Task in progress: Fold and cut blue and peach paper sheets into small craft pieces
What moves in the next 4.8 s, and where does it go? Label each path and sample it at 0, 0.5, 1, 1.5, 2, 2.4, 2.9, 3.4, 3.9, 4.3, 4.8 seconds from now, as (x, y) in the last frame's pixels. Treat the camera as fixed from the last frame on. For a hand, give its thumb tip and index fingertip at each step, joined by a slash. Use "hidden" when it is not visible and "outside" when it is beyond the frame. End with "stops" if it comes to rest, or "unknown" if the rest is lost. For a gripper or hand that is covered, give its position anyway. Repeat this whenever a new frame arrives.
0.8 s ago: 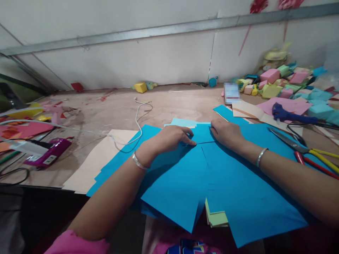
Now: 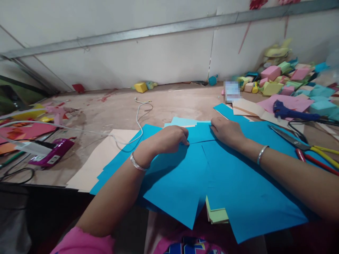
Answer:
small blue folded paper square: (203, 132) (204, 132) (204, 132) (204, 131) (205, 129) (205, 129) (206, 129) (203, 133) (199, 134) (203, 123) (200, 118)
left hand: (181, 142)/(189, 147) (189, 143)/(196, 146) (191, 141)/(203, 142) (191, 140)/(207, 140) (199, 141)/(211, 142) (200, 141)/(219, 140) (202, 141)/(221, 140) (194, 148)/(196, 146) (168, 148)/(178, 147) (191, 120)/(183, 111) (183, 120)/(186, 120)
right hand: (213, 125)/(214, 127) (213, 126)/(214, 127) (213, 125)/(213, 127) (213, 126)/(212, 125) (213, 126)/(211, 124) (214, 127)/(211, 125) (213, 125)/(210, 122) (211, 126)/(208, 123) (211, 126)/(208, 124) (220, 114)/(218, 107) (217, 118)/(213, 119)

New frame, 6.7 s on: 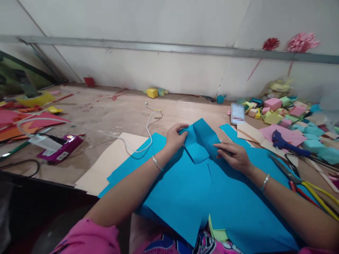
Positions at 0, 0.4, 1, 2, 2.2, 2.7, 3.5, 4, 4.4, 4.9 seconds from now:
small blue folded paper square: (201, 140) (206, 134) (192, 145) (190, 165) stops
right hand: (219, 152)/(213, 147) (220, 149)/(216, 141) (211, 159)/(206, 160) (192, 172)/(202, 175) (192, 172)/(203, 174) (191, 173)/(203, 176) (190, 171)/(203, 175) (191, 170)/(205, 173) (191, 171)/(203, 173) (190, 175)/(203, 173)

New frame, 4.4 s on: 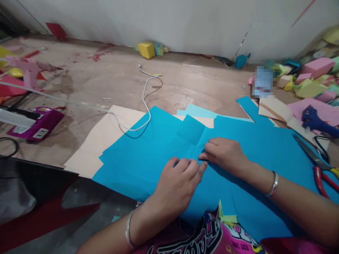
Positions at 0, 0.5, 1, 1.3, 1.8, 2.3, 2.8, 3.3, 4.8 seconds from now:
left hand: (200, 176)/(205, 164) (187, 183)/(190, 172) (188, 183)/(191, 173) (186, 183)/(190, 172) (185, 158)/(180, 154) (198, 178)/(195, 169) (196, 171)/(194, 171) (197, 176)/(200, 168) (202, 186)/(201, 168)
right hand: (198, 153)/(212, 155) (197, 157)/(211, 154) (207, 161)/(219, 154) (223, 155)/(229, 150) (228, 147)/(219, 147) (208, 173)/(210, 171) (200, 156)/(211, 157) (199, 153)/(210, 155) (198, 155)/(212, 154)

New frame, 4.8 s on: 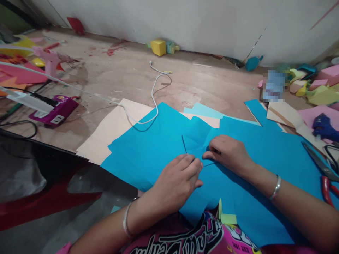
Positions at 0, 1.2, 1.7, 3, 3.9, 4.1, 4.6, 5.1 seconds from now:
left hand: (203, 183)/(204, 166) (196, 180)/(201, 170) (197, 179)/(202, 170) (191, 164)/(191, 157) (192, 165)/(195, 158) (191, 168)/(199, 163) (195, 173)/(201, 164) (198, 181)/(201, 166)
right hand: (201, 153)/(215, 153) (204, 166)/(217, 153) (234, 152)/(239, 142) (212, 166)/(213, 165) (202, 154)/(212, 155) (202, 153)/(212, 155) (203, 152)/(212, 154) (208, 148)/(213, 153)

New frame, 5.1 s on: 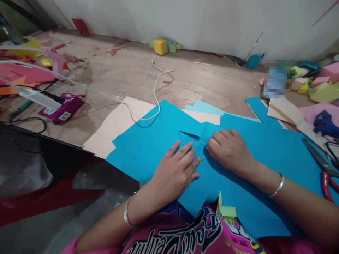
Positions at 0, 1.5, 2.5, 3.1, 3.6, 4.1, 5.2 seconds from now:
small blue folded paper square: (200, 142) (201, 143) (199, 144) (197, 144) (197, 145) (193, 144) (201, 145)
left hand: (199, 175)/(201, 161) (198, 178)/(197, 166) (190, 163)/(184, 162) (188, 150)/(188, 151) (213, 171)/(197, 159) (208, 167)/(191, 160) (203, 166)/(197, 166)
right hand: (208, 144)/(213, 149) (212, 151)/(213, 152) (228, 146)/(221, 144) (223, 152)/(217, 152) (225, 168)/(212, 151) (220, 164)/(212, 156) (207, 150)/(205, 144)

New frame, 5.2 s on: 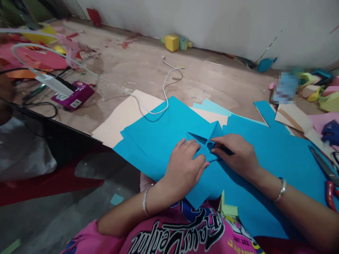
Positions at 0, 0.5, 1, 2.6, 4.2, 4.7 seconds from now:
left hand: (208, 163)/(202, 163) (208, 163)/(211, 156) (209, 170)/(214, 158) (209, 171)/(212, 167) (204, 175)/(206, 168) (203, 169)/(200, 167)
right hand: (212, 148)/(210, 142) (210, 147)/(212, 140) (210, 148)/(212, 141) (229, 147)/(233, 156) (227, 159)/(226, 163) (223, 143)/(219, 143)

